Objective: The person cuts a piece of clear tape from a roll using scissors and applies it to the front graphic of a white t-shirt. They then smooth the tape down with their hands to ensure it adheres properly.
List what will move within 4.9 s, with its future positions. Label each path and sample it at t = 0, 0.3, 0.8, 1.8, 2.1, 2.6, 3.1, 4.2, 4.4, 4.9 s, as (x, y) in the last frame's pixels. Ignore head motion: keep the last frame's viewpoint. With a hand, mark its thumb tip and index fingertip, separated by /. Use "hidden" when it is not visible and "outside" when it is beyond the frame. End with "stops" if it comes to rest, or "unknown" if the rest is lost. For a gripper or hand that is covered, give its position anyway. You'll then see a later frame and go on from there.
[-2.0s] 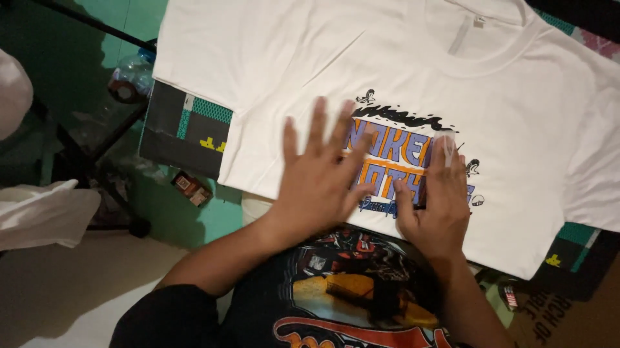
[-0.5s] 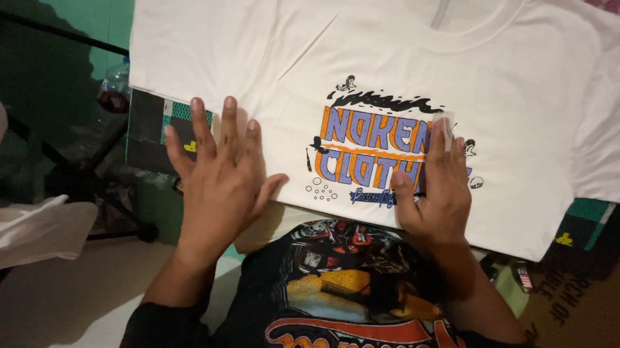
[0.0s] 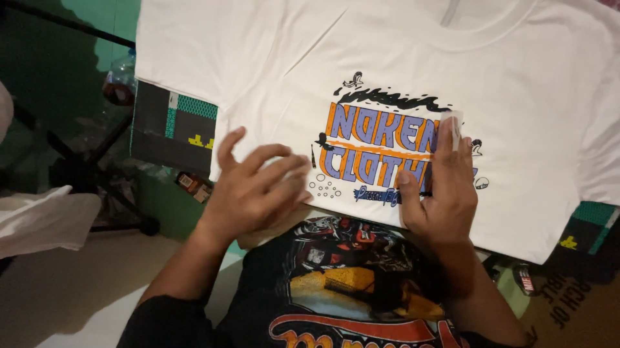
piece of clear tape: (450, 126) (450, 126) (451, 127) (547, 119) (517, 106) (537, 144) (492, 193) (473, 201) (473, 199) (482, 194)
left hand: (314, 189)/(304, 177) (324, 200)/(317, 173) (324, 198)/(327, 143) (389, 174)/(370, 97) (417, 212)/(424, 116) (423, 213)/(408, 105) (463, 218)/(500, 148) (455, 225)/(500, 149) (452, 230)/(499, 150) (449, 230)/(501, 149)
right hand: (407, 170)/(450, 127) (407, 170)/(451, 127) (409, 170)/(451, 129) (472, 160)/(547, 112) (453, 147)/(513, 103) (478, 176)/(535, 141) (466, 230)/(477, 192) (440, 237)/(461, 194) (482, 218)/(461, 196) (509, 202)/(468, 191)

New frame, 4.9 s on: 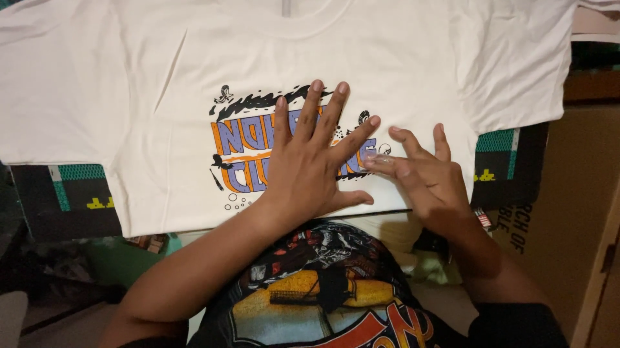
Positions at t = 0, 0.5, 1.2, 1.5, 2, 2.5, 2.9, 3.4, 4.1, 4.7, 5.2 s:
piece of clear tape: (377, 162) (380, 157) (390, 159) (376, 169) (373, 171) (375, 168) (377, 164) (381, 154) (435, 132) (472, 124) (401, 100)
left hand: (373, 203)/(380, 114) (373, 205)/(380, 114) (374, 206)/(378, 113) (376, 202)/(379, 114) (375, 201)/(379, 114) (373, 204)/(381, 116) (373, 206)/(380, 115) (372, 206)/(382, 116) (372, 209)/(374, 118) (328, 227)/(331, 193) (288, 199)/(277, 146)
right hand: (398, 163)/(366, 163) (408, 159)/(374, 155) (394, 205)/(380, 164) (370, 217)/(365, 171) (358, 218)/(365, 175) (374, 181)/(369, 176) (380, 171)/(368, 173) (384, 158)/(374, 156) (413, 157)/(431, 129) (435, 154)/(462, 122) (348, 151)/(393, 97)

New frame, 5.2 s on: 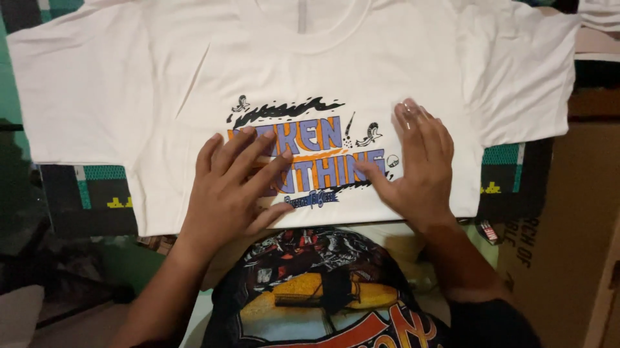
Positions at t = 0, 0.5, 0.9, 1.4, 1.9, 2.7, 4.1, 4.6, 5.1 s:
piece of clear tape: (407, 114) (358, 148) (342, 164) (340, 162) (347, 157) (390, 66) outside outside outside
left hand: (296, 205)/(288, 154) (337, 206)/(317, 128) (335, 215)/(320, 127) (332, 223)/(315, 125) (331, 224)/(314, 125) (347, 179)/(322, 85) (434, 92)/(440, 18) (467, 103)/(474, 25) (471, 103)/(473, 27)
right hand: (355, 160)/(399, 111) (340, 196)/(352, 144) (336, 225)/(329, 165) (375, 191)/(331, 159) (394, 161)/(339, 154) (372, 124)/(382, 59) (558, 44)/outside (575, 52)/outside (592, 71)/outside

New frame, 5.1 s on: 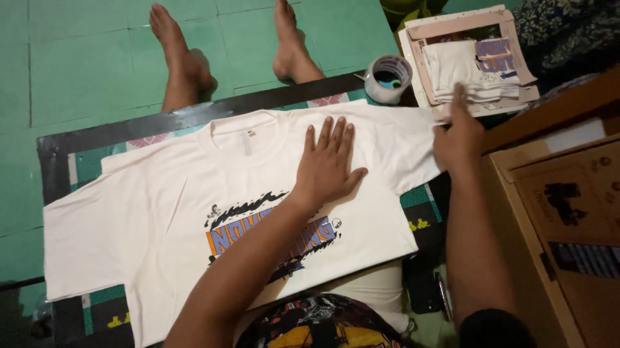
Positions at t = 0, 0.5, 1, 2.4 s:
piece of clear tape: (460, 93) (472, 138) (483, 138) (397, 112)
left hand: (368, 169)/(351, 127) (386, 144)/(386, 118) (390, 145)/(384, 118) (346, 172)/(323, 121)
right hand: (438, 131)/(460, 90) (443, 171)/(472, 128) (452, 166)/(478, 138) (426, 106)/(393, 108)

